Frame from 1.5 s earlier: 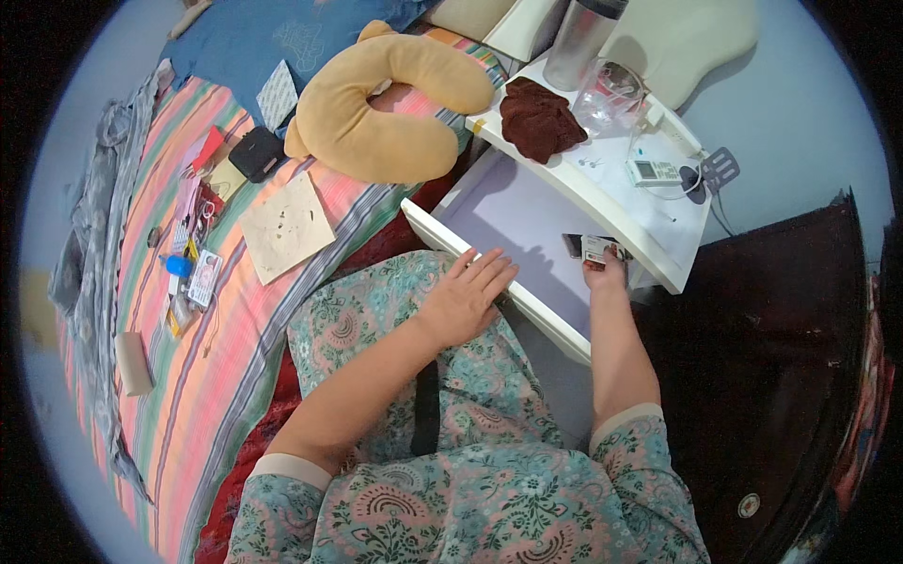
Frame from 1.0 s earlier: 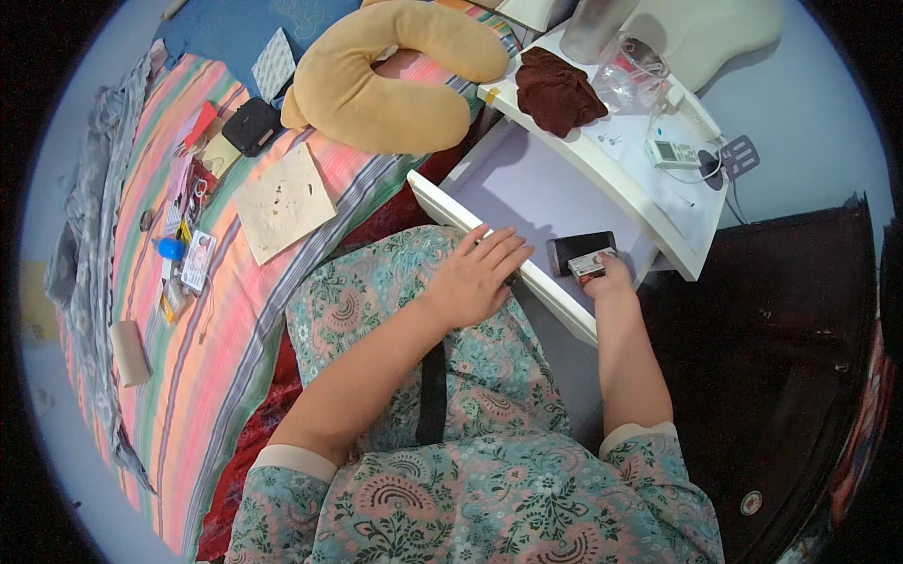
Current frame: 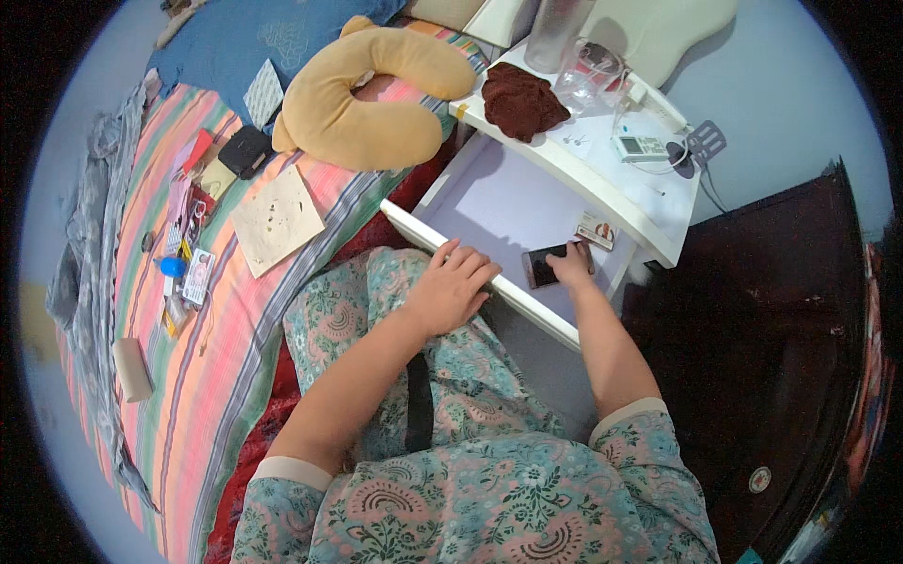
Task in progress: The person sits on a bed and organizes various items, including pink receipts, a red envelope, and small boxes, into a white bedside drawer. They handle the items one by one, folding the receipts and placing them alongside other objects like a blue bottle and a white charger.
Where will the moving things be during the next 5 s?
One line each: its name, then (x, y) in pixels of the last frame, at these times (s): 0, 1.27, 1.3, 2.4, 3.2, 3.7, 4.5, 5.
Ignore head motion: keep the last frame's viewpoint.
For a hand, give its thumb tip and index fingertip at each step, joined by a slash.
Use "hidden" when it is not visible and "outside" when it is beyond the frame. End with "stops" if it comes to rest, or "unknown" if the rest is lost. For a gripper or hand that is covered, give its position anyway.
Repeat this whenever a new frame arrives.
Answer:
black smartphone: (556, 264) (536, 283) (530, 285) (562, 273) stops
red envelope: (198, 148) (198, 148) (198, 148) (198, 148) (201, 151) (195, 137) (305, 170) (291, 172)
light pink receipt: (179, 195) (179, 195) (179, 195) (179, 195) (179, 195) (179, 195) (185, 183) (197, 164)
left hand: (482, 295)/(499, 268) (472, 304)/(487, 273) (468, 302)/(482, 270) (212, 202)/(207, 202) (214, 183)/(208, 172) (213, 182)/(191, 160) (175, 184)/(174, 184) (190, 158)/(193, 158)
right hand: (545, 257)/(569, 240) (538, 268)/(546, 236) (530, 260)/(537, 228) (362, 265)/(352, 248) (356, 258)/(346, 243) (299, 198)/(301, 191) (304, 186)/(312, 137) (312, 209)/(301, 183)

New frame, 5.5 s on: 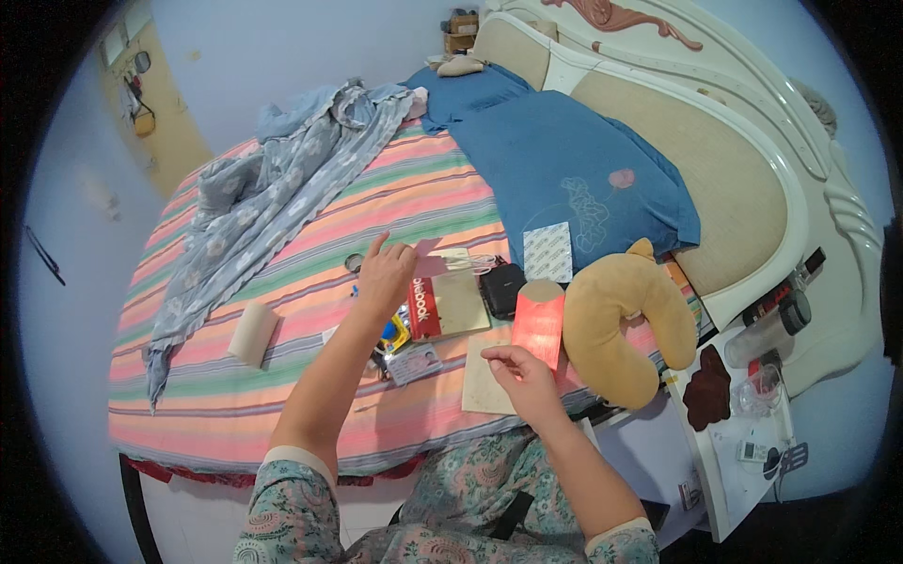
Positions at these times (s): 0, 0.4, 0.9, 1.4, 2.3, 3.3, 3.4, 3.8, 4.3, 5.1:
light pink receipt: (423, 259) (475, 417) (480, 479) (477, 470) (569, 475) (520, 500) (513, 504) (518, 505) (576, 475) (568, 465)
darker pink creased receipt: (420, 247) (489, 400) (539, 456) (524, 456) (500, 457) (528, 469) (512, 473) (510, 472) (516, 471) (516, 497)
left hand: (413, 258)/(413, 257) (450, 397)/(441, 398) (464, 452)/(474, 439) (457, 418)/(474, 422) (478, 439)/(484, 425) (512, 477)/(518, 453) (502, 463)/(511, 451) (511, 491)/(517, 447) (475, 441)/(489, 435) (497, 475)/(509, 472)
right hand: (493, 365)/(487, 353) (479, 404)/(501, 371) (522, 445)/(526, 433) (504, 503)/(496, 491) (592, 454)/(623, 422) (529, 468)/(522, 467) (528, 470)/(522, 468) (531, 472)/(523, 466) (579, 466)/(577, 469) (572, 447)/(562, 452)

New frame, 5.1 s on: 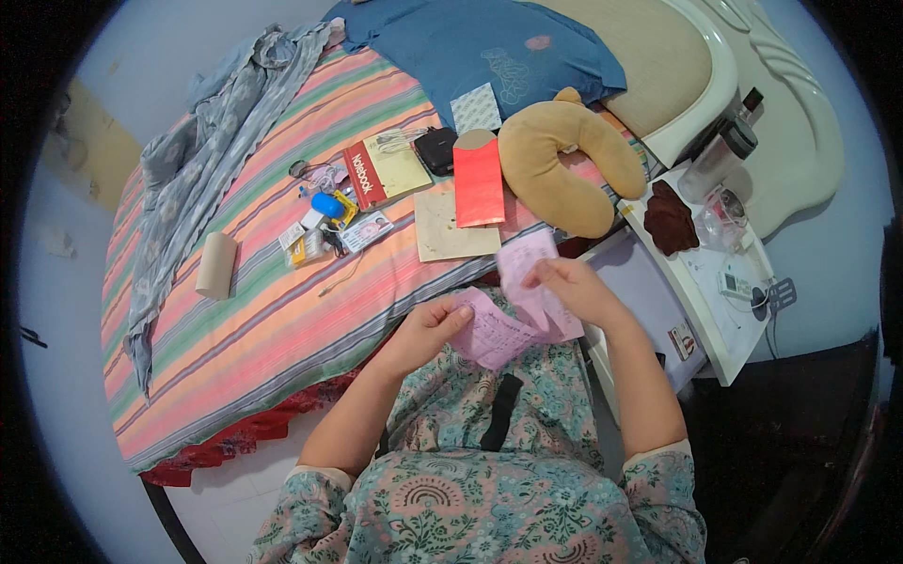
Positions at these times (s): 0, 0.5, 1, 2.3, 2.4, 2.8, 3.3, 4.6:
light pink receipt: (538, 286) (515, 302) (512, 291) (501, 276) (500, 276) (499, 272) (485, 258) (521, 237)
darker pink creased receipt: (492, 331) (493, 340) (495, 326) (487, 315) (487, 314) (488, 309) (482, 295) (504, 273)
left hand: (468, 312)/(481, 312) (454, 303)/(460, 306) (450, 299)/(459, 300) (435, 291)/(450, 300) (435, 290)/(452, 298) (441, 295)/(449, 291) (439, 287)/(439, 271) (325, 169)/(324, 170)
right hand: (537, 267)/(531, 282) (530, 310)/(510, 267) (553, 308)/(553, 265) (541, 310)/(537, 290) (539, 310)/(534, 286) (531, 311)/(533, 283) (521, 283)/(531, 247) (542, 264)/(541, 256)

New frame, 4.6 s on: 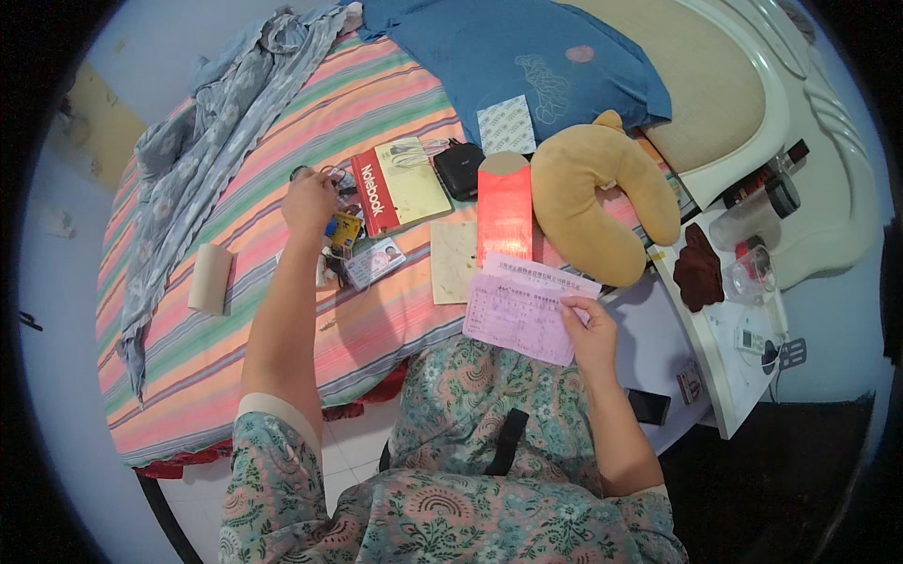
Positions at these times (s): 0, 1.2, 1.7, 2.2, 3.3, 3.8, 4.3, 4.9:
light pink receipt: (543, 279) (559, 309) (554, 316) (554, 303) (529, 320) (519, 335) (521, 332) (537, 334)
darker pink creased receipt: (522, 319) (534, 342) (528, 364) (452, 310) (386, 271) stops
pink receipt with red stamp: (336, 183) (501, 377) (492, 395) (423, 333) (525, 368) (518, 363) (529, 375) (516, 377)
left hand: (328, 181)/(326, 181) (476, 353)/(466, 357) (480, 374)/(469, 379) (404, 320)/(401, 329) (509, 355)/(496, 363) (515, 351)/(511, 352) (519, 365)/(519, 355) (512, 369)/(502, 371)
right hand: (564, 310)/(562, 302) (575, 355)/(579, 332) (573, 366)/(586, 319) (579, 328)/(585, 300) (553, 353)/(549, 337) (524, 382)/(532, 349) (545, 367)/(535, 352) (537, 372)/(543, 355)

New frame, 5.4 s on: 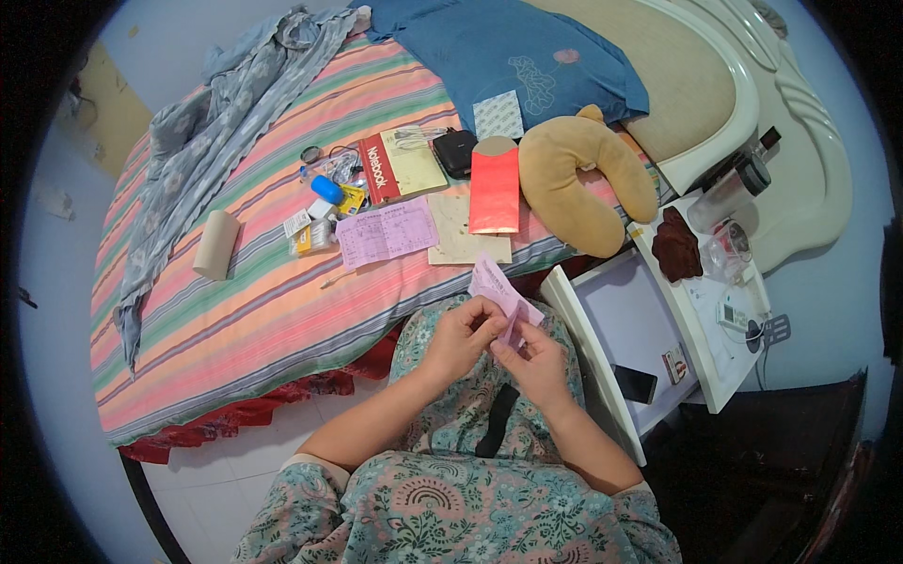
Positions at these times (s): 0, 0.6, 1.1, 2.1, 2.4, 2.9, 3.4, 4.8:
light pink receipt: (504, 292) (517, 270) (509, 287) (527, 273) (528, 277) (529, 281) (530, 286) (524, 275)
pink receipt with red stamp: (508, 323) (516, 312) (514, 329) (496, 305) (515, 316) (519, 323) (513, 325) (513, 313)
left hand: (503, 319)/(499, 321) (454, 289)/(454, 291) (510, 327)/(519, 290) (454, 285)/(447, 277) (463, 299)/(466, 298) (491, 324)/(498, 298) (472, 300)/(483, 299) (464, 292)/(474, 294)
right hand: (497, 345)/(500, 320) (574, 312)/(555, 304) (536, 319)/(537, 321) (529, 317)/(535, 294) (549, 316)/(552, 290) (549, 318)/(551, 295) (551, 325)/(553, 300) (567, 297)/(566, 293)

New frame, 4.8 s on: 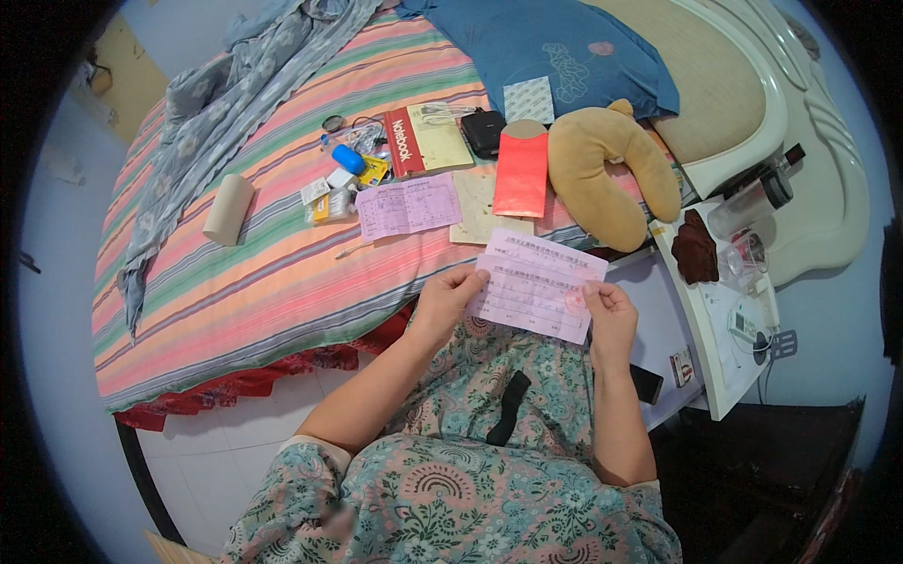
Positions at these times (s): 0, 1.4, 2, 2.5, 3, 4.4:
light pink receipt: (546, 261) (531, 263) (524, 260) (527, 289) (535, 314) (535, 287)
darker pink creased receipt: (408, 206) (408, 206) (408, 206) (408, 206) (408, 206) (443, 186)
pink receipt with red stamp: (532, 299) (521, 305) (521, 300) (524, 304) (524, 333) (511, 325)
left hand: (484, 274)/(493, 276) (473, 279)/(476, 257) (470, 275)/(476, 274) (476, 276)/(473, 258) (530, 324)/(530, 274) (426, 237)/(439, 210)
right hand: (586, 288)/(586, 284) (566, 302)/(573, 270) (570, 296)/(581, 267) (577, 295)/(590, 270) (557, 303)/(559, 273) (540, 288)/(534, 278)

